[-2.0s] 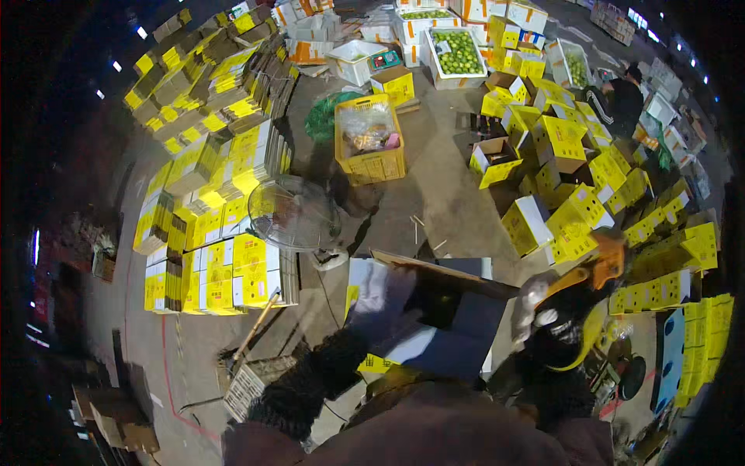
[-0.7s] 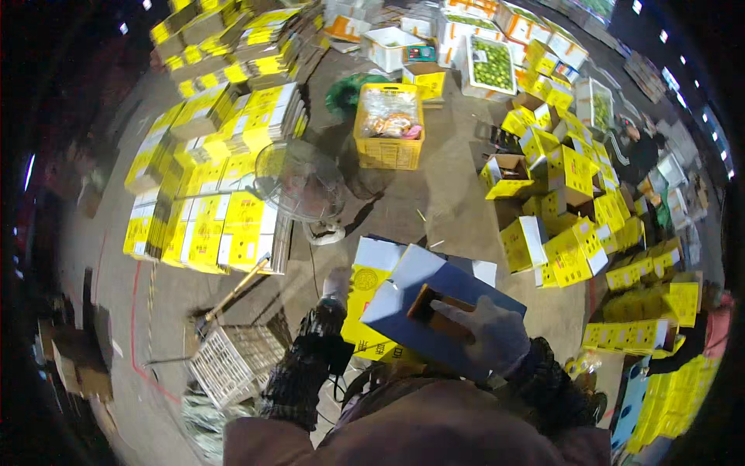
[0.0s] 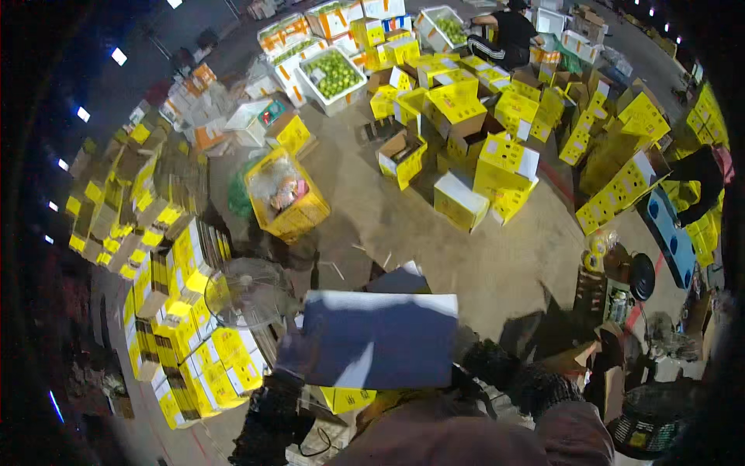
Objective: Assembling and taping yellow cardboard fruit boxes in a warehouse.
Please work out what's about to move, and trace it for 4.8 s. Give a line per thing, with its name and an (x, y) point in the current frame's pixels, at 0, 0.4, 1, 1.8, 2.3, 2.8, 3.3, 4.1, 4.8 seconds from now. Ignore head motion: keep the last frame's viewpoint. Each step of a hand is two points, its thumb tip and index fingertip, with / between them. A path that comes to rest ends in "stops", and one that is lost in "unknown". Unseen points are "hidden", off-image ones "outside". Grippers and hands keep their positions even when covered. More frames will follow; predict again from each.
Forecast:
orange tape dispenser: (434, 336) (478, 321) (408, 353) (399, 361) (402, 321) (350, 341) (336, 359) (471, 347) (478, 348)
yellow cardboard box: (378, 340) (368, 226) (355, 45) (355, 45) hidden hidden hidden hidden hidden
yellow cardboard box: (390, 283) (379, 336) (342, 348) (331, 352) (356, 348) (356, 353) (381, 339) (380, 354) (347, 189)
yellow cardboard box: hidden hidden (383, 289) (383, 289) (383, 289) (383, 289) (383, 289) (383, 289) (368, 342)
left hand: (294, 312)/(287, 303) (339, 323)/(335, 310) (308, 344)/(314, 334) (293, 337)/(294, 332) (337, 349)/(317, 322) (316, 335)/(311, 315) (322, 344)/(325, 341) (316, 344)/(306, 342) (335, 316)/(317, 295)
right hand: (435, 339)/(435, 327) (475, 336)/(474, 312) (413, 362)/(415, 323) (425, 357)/(406, 346) (380, 318)/(363, 328) (361, 362)/(350, 341) (370, 376)/(340, 354) (480, 352)/(465, 341) (474, 362)/(470, 346)

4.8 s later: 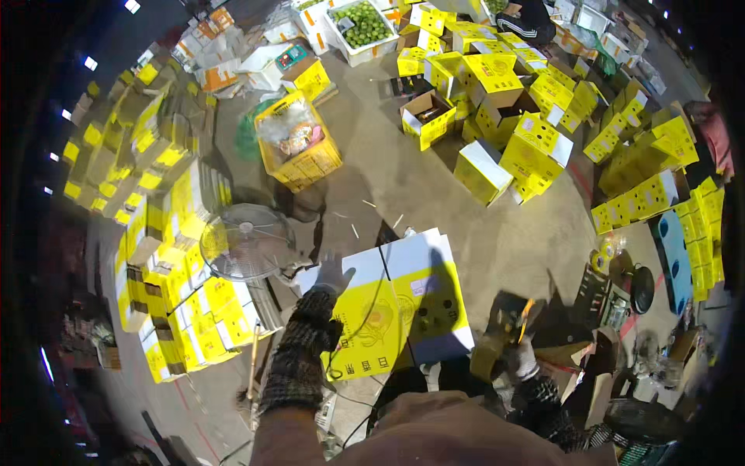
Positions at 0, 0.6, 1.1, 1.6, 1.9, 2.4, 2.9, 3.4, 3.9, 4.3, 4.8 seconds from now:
orange tape dispenser: (506, 332) (450, 346) (464, 344) (398, 297) (529, 187) (372, 300) (356, 327) (449, 334) (488, 317) (510, 307) (460, 338)
yellow cardboard box: (382, 132) (376, 80) stops
yellow cardboard box: (387, 305) (356, 358) (397, 339) (391, 323) (381, 308) (382, 315) (390, 319) (388, 322) (410, 307) (442, 170) (462, 9)
yellow cardboard box: hidden (401, 249) (401, 249) (401, 249) (401, 249) (401, 249) (401, 249) (401, 249) (401, 249) (408, 296) (386, 312)
left hand: (355, 273)/(337, 247) (323, 353)/(333, 341) (333, 333)/(333, 305) (366, 378)/(371, 337) (325, 283)/(290, 270) (338, 288)/(328, 273) (326, 292)/(320, 289) (350, 298)/(330, 285) (336, 282)/(327, 272) (368, 260)/(358, 237) (343, 315)/(343, 308)
right hand: (499, 346)/(498, 328) (454, 350)/(468, 302) (480, 345)/(476, 314) (420, 318)/(409, 313) (478, 246)/(472, 233) (402, 316)/(390, 289) (399, 348)/(360, 320) (475, 350)/(438, 325) (459, 311)/(461, 303) (519, 325)/(517, 302) (466, 342)/(473, 307)

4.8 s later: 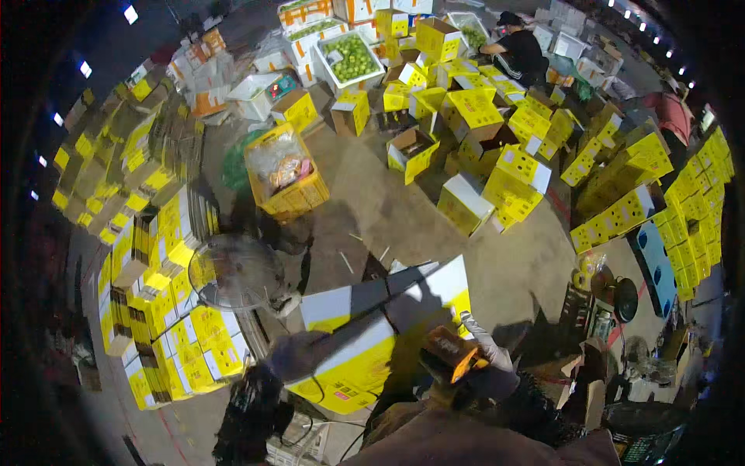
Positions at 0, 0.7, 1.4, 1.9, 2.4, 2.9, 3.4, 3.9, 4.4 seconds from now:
orange tape dispenser: (454, 361) (446, 353) (484, 261) (369, 335) (344, 370) (488, 344) (493, 352) (497, 360) (444, 340)
yellow cardboard box: (378, 344) (359, 339) (382, 334) (386, 338) (384, 346) (391, 346) (439, 228) (437, 120) (426, 19)
yellow cardboard box: (343, 303) (343, 303) (343, 303) (343, 303) (343, 303) (343, 303) (343, 303) (383, 336) (381, 372)
left hand: (334, 350)/(333, 343) (332, 351)/(330, 333) (295, 325)/(282, 311) (327, 324)/(314, 311) (319, 340)/(319, 343) (328, 337)/(310, 328) (324, 215)/(322, 177) (346, 309)/(329, 289) (345, 380)/(350, 366)
right hand: (460, 363)/(462, 330) (462, 356)/(444, 340) (473, 280)/(458, 274) (407, 347)/(380, 325) (380, 381)/(346, 356) (510, 347)/(488, 335) (474, 303)/(473, 281) (496, 373)/(490, 356) (455, 354)/(459, 319)

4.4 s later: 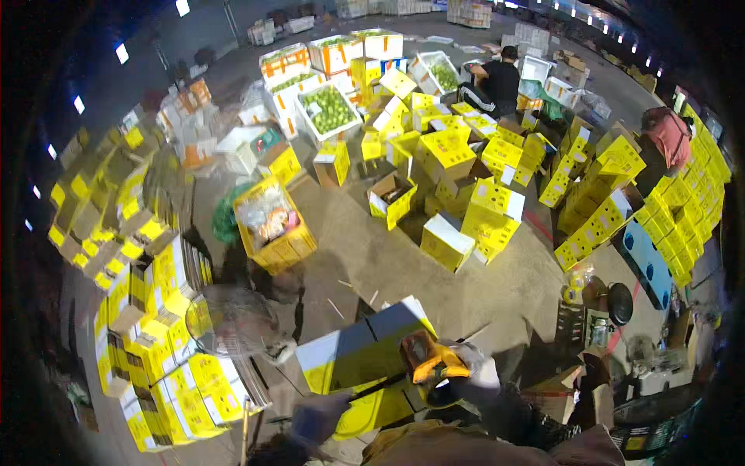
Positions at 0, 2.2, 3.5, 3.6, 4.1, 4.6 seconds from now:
orange tape dispenser: (433, 363) (358, 390) (516, 230) (538, 253) (460, 389) (430, 360)
yellow cardboard box: (378, 396) (395, 373) (449, 122) (483, 107) stops
yellow cardboard box: (355, 347) (355, 347) (355, 347) (355, 347) (383, 377) (393, 388)
left hand: (346, 405)/(350, 393) (330, 376)/(323, 372) (341, 158)/(316, 121) (364, 276)/(356, 257) (347, 367)/(338, 354) (354, 402)/(363, 387)
right hand: (444, 375)/(445, 344) (395, 401)/(367, 387) (516, 247)/(527, 219) (523, 268)/(531, 241) (459, 400)/(456, 387) (438, 370)/(435, 340)

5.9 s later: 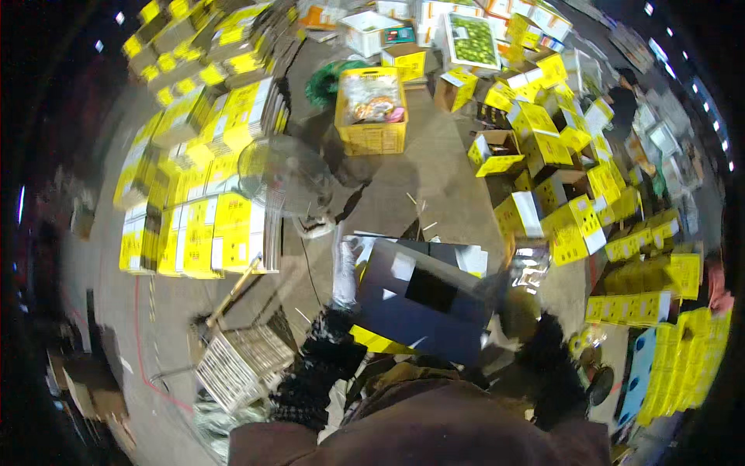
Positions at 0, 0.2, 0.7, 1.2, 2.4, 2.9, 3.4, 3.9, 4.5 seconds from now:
orange tape dispenser: (524, 285) (436, 302) (411, 302) (419, 307) (500, 348) (467, 337) (477, 340) (413, 303) (441, 317)
yellow cardboard box: (421, 301) (413, 302) (422, 303) (428, 303) hidden (536, 84) stops
yellow cardboard box: (375, 338) (375, 338) (375, 338) (375, 338) (403, 297) (413, 317) (434, 292) (407, 305) (416, 301)
left hand: (347, 244)/(350, 236) (386, 257)/(379, 226) (389, 285)/(395, 283) (390, 278)/(367, 260) (385, 254)/(379, 226) (379, 290)/(381, 281) (373, 258)/(362, 230) (360, 335)/(365, 302) (382, 264)/(381, 239)
right hand: (513, 272)/(501, 274) (444, 314)/(437, 293) (435, 333)/(425, 299) (445, 330)/(428, 298) (491, 361)/(501, 343) (467, 350)/(500, 305) (488, 346)/(496, 314) (417, 310)/(411, 303) (451, 321)/(444, 300)

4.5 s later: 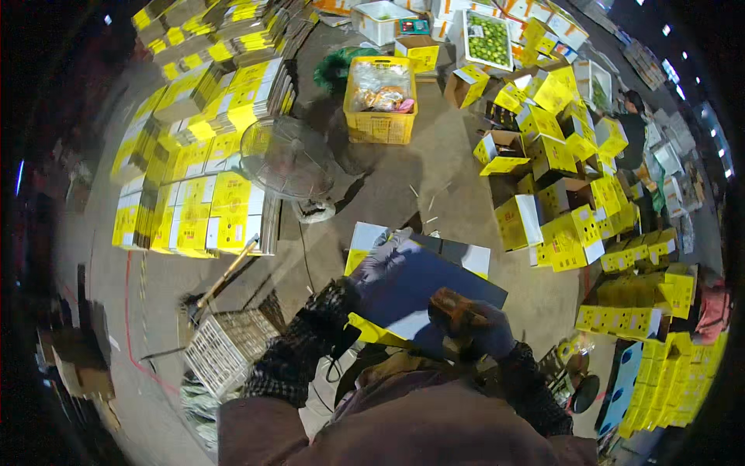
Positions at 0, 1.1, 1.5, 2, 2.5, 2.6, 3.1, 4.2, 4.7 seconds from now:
orange tape dispenser: (458, 317) (446, 305) (477, 339) (567, 308) (475, 355) (473, 347) (492, 319) (466, 295) (562, 284)
yellow cardboard box: (428, 297) (444, 300) (414, 304) (625, 127) stops
yellow cardboard box: (370, 247) (370, 247) (370, 247) (370, 247) (410, 293) (412, 295) (447, 325) (455, 315) (454, 300)
left hand: (400, 257)/(401, 231) (396, 264)/(377, 260) (376, 269)/(360, 251) (463, 219)/(463, 193) (385, 265)/(383, 234) (389, 266)/(387, 240) (393, 319)/(410, 304) (414, 307)/(420, 265) (400, 256)/(384, 231)
right hand: (467, 321)/(461, 300) (464, 329)/(460, 294) (478, 341)/(476, 334) (561, 323)/(568, 307) (470, 368)/(475, 352) (469, 352)/(475, 335) (499, 322)/(498, 300) (465, 296)/(441, 296) (550, 291)/(540, 271)

